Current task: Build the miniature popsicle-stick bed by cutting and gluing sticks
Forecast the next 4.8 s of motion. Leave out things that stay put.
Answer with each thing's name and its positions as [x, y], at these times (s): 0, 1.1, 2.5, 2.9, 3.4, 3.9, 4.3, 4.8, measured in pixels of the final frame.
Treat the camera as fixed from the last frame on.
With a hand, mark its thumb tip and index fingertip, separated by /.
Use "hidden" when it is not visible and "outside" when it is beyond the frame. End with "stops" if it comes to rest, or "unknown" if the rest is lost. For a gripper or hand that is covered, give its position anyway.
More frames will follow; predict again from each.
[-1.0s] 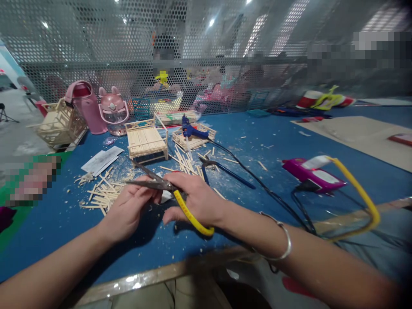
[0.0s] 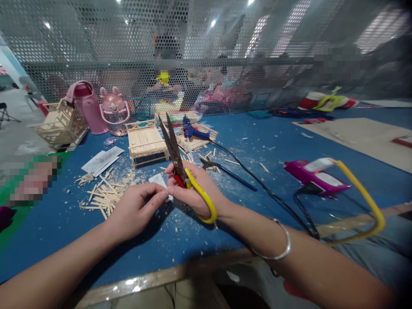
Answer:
scissors with yellow and red handles: [183, 174] [172, 186] [191, 170] [183, 173] [172, 185] [174, 186] [176, 186] [176, 182]
small wooden stick piece: [168, 192] hidden [168, 188] [155, 176] [156, 177] [156, 179] [157, 180] [161, 184]
left hand: [167, 192]/[168, 202] [153, 182]/[162, 185] [162, 179]/[172, 198] [159, 178]/[161, 186] [157, 179]/[158, 187] [156, 181]/[161, 193] [158, 178]/[161, 188] [159, 178]/[159, 182]
right hand: [164, 188]/[168, 173] [156, 231]/[155, 181] [169, 185]/[172, 167] [163, 197]/[167, 169] [157, 214]/[158, 177] [156, 218]/[158, 181] [159, 204]/[164, 190] [160, 207]/[163, 180]

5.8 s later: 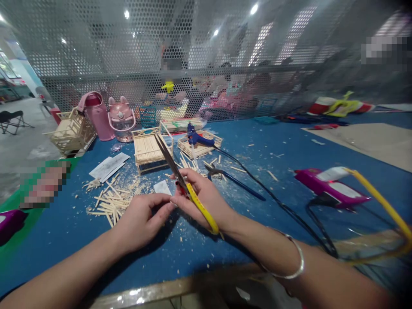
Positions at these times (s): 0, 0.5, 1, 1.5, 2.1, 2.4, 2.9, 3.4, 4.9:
scissors with yellow and red handles: [185, 185] [186, 181] [176, 192] [176, 193] [177, 198] [178, 194] [186, 181] [185, 180] [175, 197]
small wooden stick piece: [172, 199] [170, 194] hidden hidden hidden [159, 186] [170, 199] [171, 199] hidden
left hand: [174, 204]/[183, 202] [167, 198]/[173, 201] [159, 188]/[166, 187] [158, 190]/[167, 192] [154, 195]/[162, 194] [159, 192]/[165, 197] [170, 201]/[176, 207] [171, 201]/[177, 201] [153, 192]/[164, 191]
right hand: [173, 198]/[171, 179] [170, 197]/[172, 179] [160, 225]/[163, 183] [160, 228]/[162, 185] [162, 224]/[164, 192] [163, 205]/[169, 196] [169, 196]/[172, 178] [170, 194]/[172, 178] [158, 233]/[161, 187]

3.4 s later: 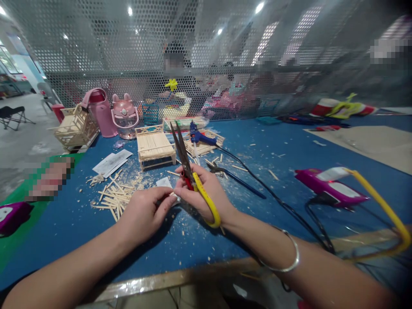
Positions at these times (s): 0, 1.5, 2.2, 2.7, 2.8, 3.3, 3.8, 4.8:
scissors with yellow and red handles: [190, 176] [180, 191] [182, 186] [180, 187] [180, 188] [184, 185] [202, 176] [238, 180]
small wooden stick piece: [174, 194] hidden [160, 178] [161, 179] [161, 179] [162, 180] [164, 183] [167, 189]
left hand: [174, 197]/[180, 197] [158, 187]/[169, 186] [160, 182]/[164, 183] [167, 184]/[169, 188] [167, 185]/[169, 188] [165, 182]/[169, 186] [148, 165]/[150, 177] [168, 189]/[162, 205]
right hand: [174, 189]/[176, 174] [162, 226]/[165, 183] [165, 200]/[169, 187] [161, 211]/[168, 178] [161, 213]/[167, 179] [167, 195]/[173, 189] [209, 188]/[201, 175] [168, 192]/[169, 195]

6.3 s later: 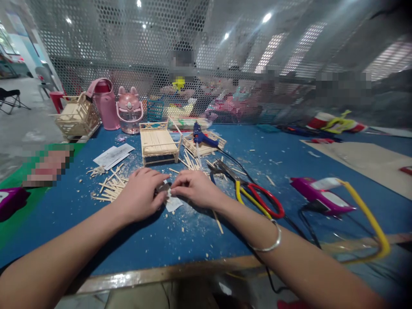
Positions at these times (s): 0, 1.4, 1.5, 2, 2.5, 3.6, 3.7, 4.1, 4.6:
small white sandpaper scrap: [171, 199] [173, 198] [173, 198] [172, 198] [172, 195] [174, 187] stops
left hand: [167, 194]/[170, 179] [173, 206]/[172, 167] [173, 207]/[172, 168] [173, 207]/[173, 167] [164, 185]/[171, 178] [170, 201]/[176, 168] [167, 201]/[176, 168] [165, 195]/[175, 170] [163, 194]/[174, 170]
right hand: [172, 190]/[172, 192] [173, 194]/[175, 198] [174, 195]/[176, 201] [174, 197]/[177, 201] [174, 193]/[176, 196] [174, 198]/[174, 201] [175, 198]/[176, 202] stops

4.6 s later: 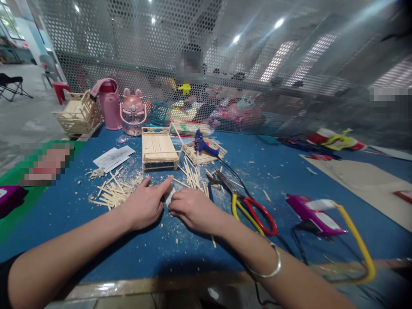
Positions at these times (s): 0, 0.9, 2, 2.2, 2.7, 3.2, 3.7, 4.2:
small white sandpaper scrap: [170, 198] [169, 198] [176, 199] [179, 201] [172, 196] stops
left hand: [160, 202]/[173, 178] [159, 200]/[173, 177] [171, 203]/[168, 201] [172, 205]/[179, 197] [171, 198]/[168, 197] [171, 198]/[170, 194] stops
right hand: [170, 209]/[170, 212] [170, 207]/[170, 212] [183, 189]/[182, 195] [184, 187]/[183, 192] [180, 188]/[177, 193] [173, 188]/[174, 190] [175, 191]/[176, 194] [175, 192]/[177, 197]

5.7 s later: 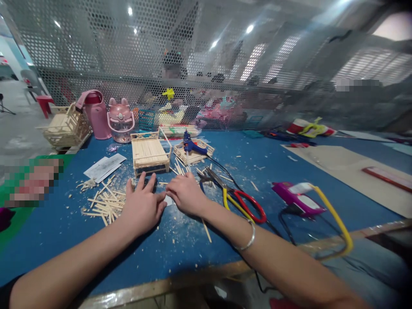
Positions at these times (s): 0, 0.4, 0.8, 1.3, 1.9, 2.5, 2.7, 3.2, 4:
left hand: [165, 201]/[165, 197] [164, 201]/[165, 197] [164, 201]/[165, 197] [165, 202]/[165, 197] [165, 194]/[168, 192] [169, 195]/[168, 204] [169, 194]/[169, 203] [162, 200]/[165, 172] [161, 198]/[163, 174]
right hand: [168, 194]/[170, 197] [167, 195]/[169, 198] [168, 195]/[170, 199] [168, 195]/[169, 199] [166, 192]/[169, 197] [164, 196]/[159, 193] [167, 194]/[164, 196] [167, 194]/[167, 195] [167, 194]/[169, 197]

